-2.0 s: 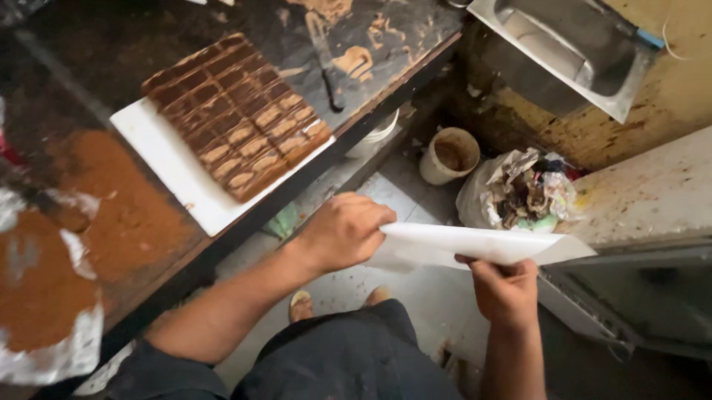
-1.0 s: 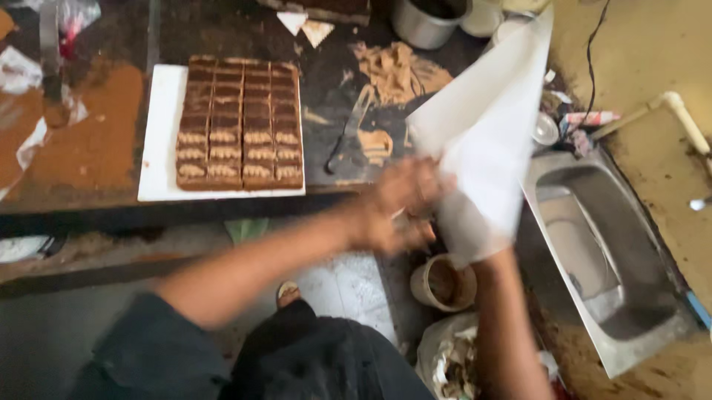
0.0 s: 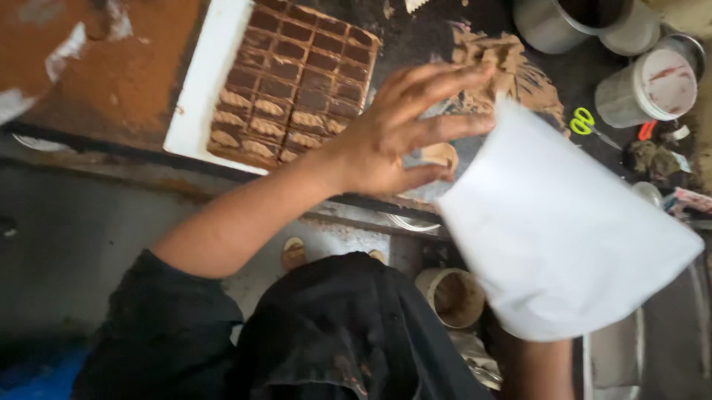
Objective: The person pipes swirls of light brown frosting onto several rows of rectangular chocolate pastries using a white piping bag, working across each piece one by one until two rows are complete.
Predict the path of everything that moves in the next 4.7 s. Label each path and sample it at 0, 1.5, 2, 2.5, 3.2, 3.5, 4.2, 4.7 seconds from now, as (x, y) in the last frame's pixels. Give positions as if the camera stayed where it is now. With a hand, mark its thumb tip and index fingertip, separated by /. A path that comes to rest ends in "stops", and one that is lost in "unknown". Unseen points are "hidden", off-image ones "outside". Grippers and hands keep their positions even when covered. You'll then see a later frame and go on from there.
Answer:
white paper piping cone: (562, 228) (587, 171) (582, 148) (558, 149) (572, 133) (599, 134) (639, 164) (553, 143)
left hand: (455, 169)/(477, 119) (551, 175)/(556, 140) (579, 159)/(583, 106) (600, 157)/(579, 68) (499, 135)/(549, 97) (558, 139)/(585, 107) (652, 235)/(689, 174) (572, 127)/(560, 72)
right hand: (508, 228)/(534, 198) (568, 210)/(592, 158) (511, 192)/(538, 150) (482, 198)/(500, 166) (563, 163)/(588, 122) (561, 156)/(581, 114) (582, 164)/(596, 119) (493, 190)/(510, 159)

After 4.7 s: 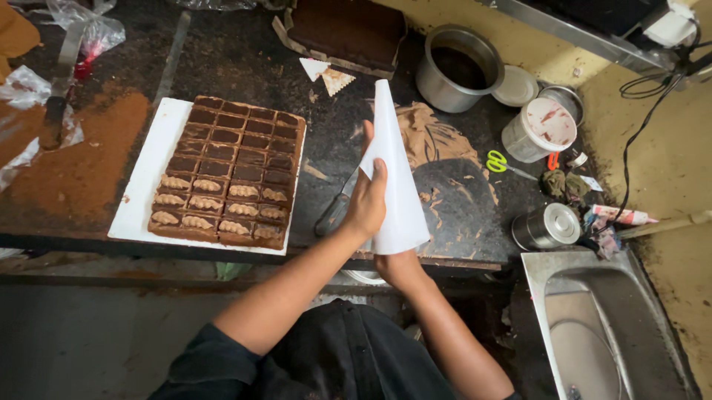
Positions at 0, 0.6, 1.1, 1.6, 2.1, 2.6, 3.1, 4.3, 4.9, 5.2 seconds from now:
white paper piping cone: (394, 178) (390, 186) (357, 215) (331, 237) (335, 234) (318, 201) (311, 166) (298, 201) (265, 168) (275, 162)
small metal piping nozzle: hidden hidden (399, 227) (399, 227) (399, 227) (403, 237) (432, 198) hidden hidden hidden
left hand: (378, 160)/(368, 124) (393, 210)/(393, 171) (336, 199)/(322, 187) (312, 185)/(301, 178) (320, 183)/(303, 166) (266, 160)/(253, 151) (256, 133)/(256, 137) (281, 137)/(262, 87) (194, 132)/(191, 126) (206, 129)/(205, 137)
right hand: (374, 228)/(380, 199) (363, 225)/(382, 185) (346, 239)/(337, 209) (325, 259)/(313, 233) (338, 267)/(326, 244) (396, 241)/(407, 233) (437, 207)/(442, 203) (330, 216)/(313, 204) (365, 264)/(356, 251) (412, 245)/(425, 204)

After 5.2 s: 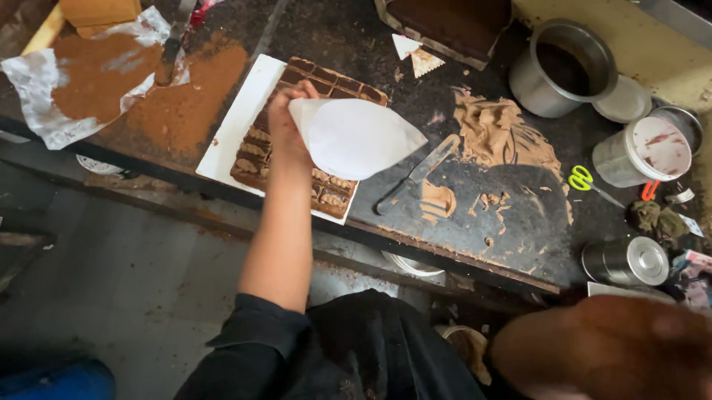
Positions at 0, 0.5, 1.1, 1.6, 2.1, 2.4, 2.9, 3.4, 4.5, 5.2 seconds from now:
white paper piping cone: (354, 136) (381, 158) (384, 165) (343, 109) (369, 122) (380, 179) (392, 196) (389, 202) (291, 188) (330, 193)
palette knife with black handle: (416, 176) (416, 176) (416, 176) (416, 176) (416, 176) (416, 176) (416, 176) (416, 176) (426, 213) (493, 151)
small metal piping nozzle: hidden hidden (383, 98) (483, 187) hidden hidden hidden hidden hidden hidden
left hand: (296, 94)/(294, 102) (328, 99)/(329, 100) (371, 94)/(365, 63) (268, 84)/(269, 82) (313, 84)/(321, 88) (347, 97)/(342, 82) (367, 117)/(359, 106) (365, 134)/(360, 122) (271, 125)/(272, 121) (303, 135)/(302, 128)
right hand: (503, 242)/(529, 204) (372, 186)/(371, 166) (376, 190)/(376, 177) (476, 203)/(525, 184) (381, 173)/(391, 165) (368, 191)/(356, 157) (377, 205)/(372, 179) (373, 222)/(365, 203) (419, 274)/(439, 251) (493, 194)/(491, 179)

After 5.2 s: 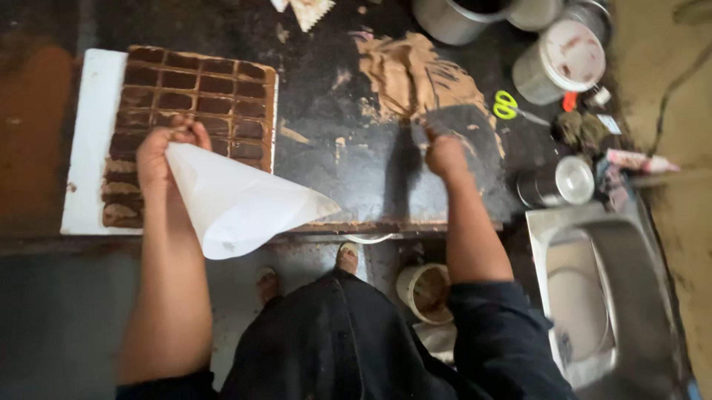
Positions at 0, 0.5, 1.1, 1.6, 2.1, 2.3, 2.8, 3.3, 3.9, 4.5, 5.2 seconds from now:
white paper piping cone: (243, 200) (259, 210) (226, 200) (215, 201) (212, 203) (213, 200) (210, 205) (208, 206) (231, 206) (221, 189) (224, 139)
palette knife with black handle: (425, 111) (403, 109) (413, 180) (426, 182) (346, 195) (385, 192) (418, 193) (331, 188) (348, 197) (373, 187) (387, 236)
left hand: (182, 135)/(177, 126) (184, 155)/(179, 141) (162, 133)/(159, 123) (156, 129)/(159, 116) (152, 130)/(152, 122) (157, 128)/(157, 118) (153, 134)/(156, 122) (144, 135)/(144, 124) (174, 133)/(178, 126) (160, 119)/(158, 109) (136, 91)/(131, 94)
right hand: (433, 151)/(429, 133) (400, 138)/(402, 138) (412, 230)/(417, 198) (419, 199)/(418, 200) (371, 230)/(368, 209) (398, 251)/(403, 215) (412, 223)/(417, 216) (352, 213)/(351, 199) (378, 234)/(367, 211) (379, 220)/(388, 199) (425, 280)/(418, 244)

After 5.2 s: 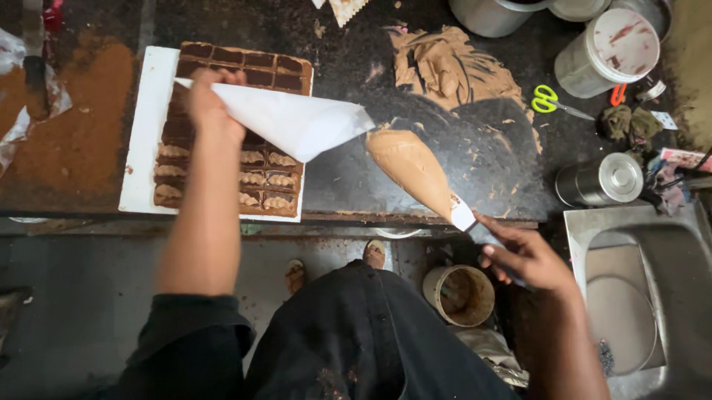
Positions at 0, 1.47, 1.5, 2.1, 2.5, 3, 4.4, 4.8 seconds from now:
white paper piping cone: (289, 120) (406, 109) (403, 111) (337, 73) (411, 136) (325, 204) outside outside
palette knife with black handle: (451, 206) (445, 197) (443, 196) (496, 238) (464, 148) (412, 253) stops
left hand: (216, 76)/(213, 79) (425, 170)/(424, 153) (424, 169)/(424, 158) (353, 85)/(352, 78) (418, 147)/(426, 136) (293, 348)/(243, 335) outside outside
right hand: (488, 250)/(478, 217) (445, 213)/(440, 206) (442, 215)/(440, 210) (552, 301)/(554, 259) (445, 198)/(453, 158) (285, 267)/(278, 213) outside outside

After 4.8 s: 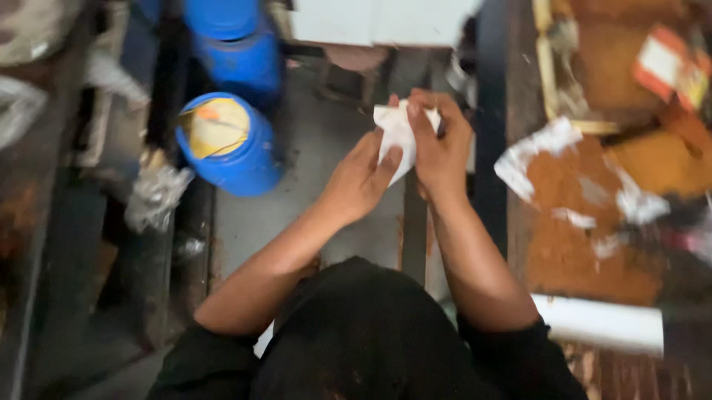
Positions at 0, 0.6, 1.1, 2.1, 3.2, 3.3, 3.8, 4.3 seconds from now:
white paper piping cone: (400, 136) (494, 204) (632, 253) (617, 252) outside outside outside outside
left hand: (403, 151)/(390, 117) (518, 186)/(520, 189) (629, 277)/(632, 267) (641, 285)/(624, 311) outside outside outside outside
right hand: (417, 109)/(413, 99) (556, 175)/(551, 168) (709, 243)/outside (670, 316)/outside outside outside outside outside

